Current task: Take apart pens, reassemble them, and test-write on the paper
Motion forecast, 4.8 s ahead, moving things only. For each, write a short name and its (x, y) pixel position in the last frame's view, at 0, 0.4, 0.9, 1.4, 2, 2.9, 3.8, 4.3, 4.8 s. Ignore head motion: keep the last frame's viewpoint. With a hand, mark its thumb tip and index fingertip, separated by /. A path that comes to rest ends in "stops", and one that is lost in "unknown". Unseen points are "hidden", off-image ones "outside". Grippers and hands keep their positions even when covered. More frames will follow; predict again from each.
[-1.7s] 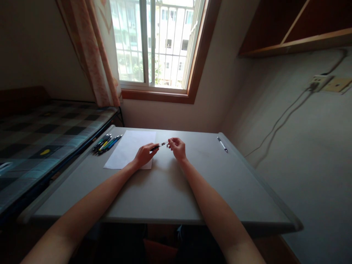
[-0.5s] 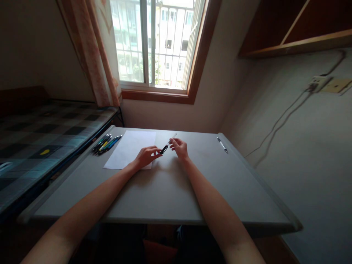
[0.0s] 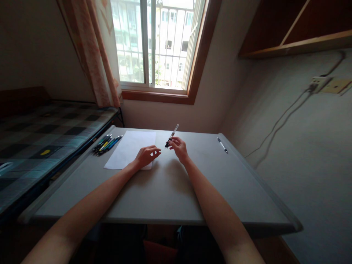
clear pen barrel with black clicker end: (172, 136) (186, 135) (186, 144) stops
right hand: (169, 141)/(170, 140) (186, 139)/(185, 139) (185, 147)/(186, 147) (186, 146)/(187, 146) (186, 146)/(186, 148) (194, 142)/(194, 150) (198, 146)/(198, 145) (192, 149)/(198, 144) (192, 151)/(195, 148)

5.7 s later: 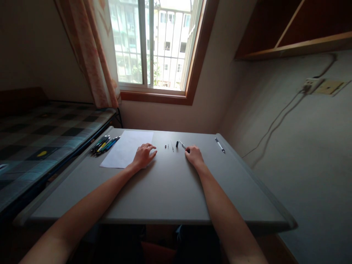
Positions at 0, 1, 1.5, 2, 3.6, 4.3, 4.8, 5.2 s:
clear pen barrel with black clicker end: (184, 147) (170, 147) (164, 149) (166, 144) (157, 141) stops
left hand: (156, 151)/(156, 149) (163, 156)/(163, 151) (160, 154)/(161, 152) (154, 145)/(154, 143) (152, 144)/(150, 140) stops
right hand: (187, 152)/(185, 151) (166, 151)/(167, 148) (167, 149)/(167, 149) (176, 145)/(176, 144) unknown

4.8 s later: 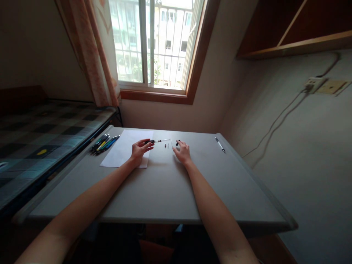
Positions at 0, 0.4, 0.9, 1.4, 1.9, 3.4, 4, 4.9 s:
black pen grip sleeve: (178, 143) (175, 140) (174, 140) (172, 139) (171, 139) (165, 141) stops
right hand: (174, 148)/(176, 141) (177, 140)/(176, 137) (178, 139)/(175, 137) (176, 139)/(174, 137) (174, 139)/(171, 137) (168, 142)/(166, 138) (173, 150)/(173, 147) (179, 150)/(179, 150)

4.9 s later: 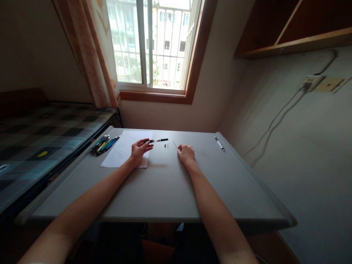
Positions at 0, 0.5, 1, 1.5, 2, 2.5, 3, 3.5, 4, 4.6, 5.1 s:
thin pen ink refill: (176, 146) (177, 146) (175, 136) (177, 137) (177, 138) (176, 138) (176, 138) (174, 139) (170, 140) stops
right hand: (179, 150)/(178, 150) (182, 150)/(182, 151) (178, 141)/(179, 142) (185, 138)/(187, 137) (187, 138)/(189, 137) (186, 138)/(189, 137) (186, 138)/(188, 137) (183, 138)/(185, 137) (178, 140)/(178, 139) (175, 141)/(175, 140) (174, 142)/(173, 141)

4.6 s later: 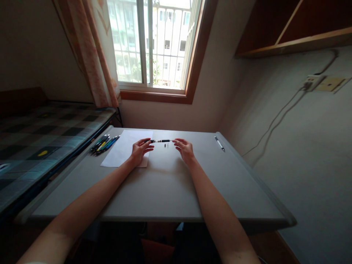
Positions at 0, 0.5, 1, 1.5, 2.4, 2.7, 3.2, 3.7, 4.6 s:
left hand: (150, 142)/(150, 139) (151, 142)/(151, 139) (151, 143)/(151, 139) (151, 143)/(151, 139) (150, 142)/(147, 135) (149, 141)/(142, 136) (148, 141)/(141, 139) (150, 141)/(148, 140) (149, 141)/(140, 137)
right hand: (175, 141)/(175, 140) (174, 141)/(174, 140) (173, 142)/(173, 141) (174, 141)/(173, 141) (170, 144)/(170, 145) stops

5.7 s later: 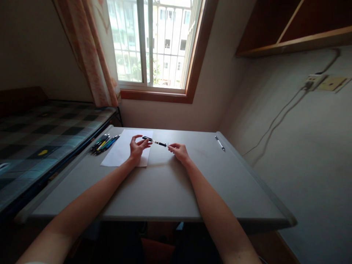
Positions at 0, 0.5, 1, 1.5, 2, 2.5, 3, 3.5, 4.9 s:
thin pen ink refill: (168, 146) (168, 146) (168, 146) (167, 147) (167, 147) (168, 147) (168, 145) (167, 145) (164, 140)
left hand: (148, 140)/(142, 136) (148, 140)/(141, 137) (149, 140)/(142, 137) (148, 140)/(140, 137) (148, 140)/(141, 138) (150, 141)/(142, 135) (149, 140)/(144, 138) (150, 141)/(151, 141) (146, 140)/(147, 139)

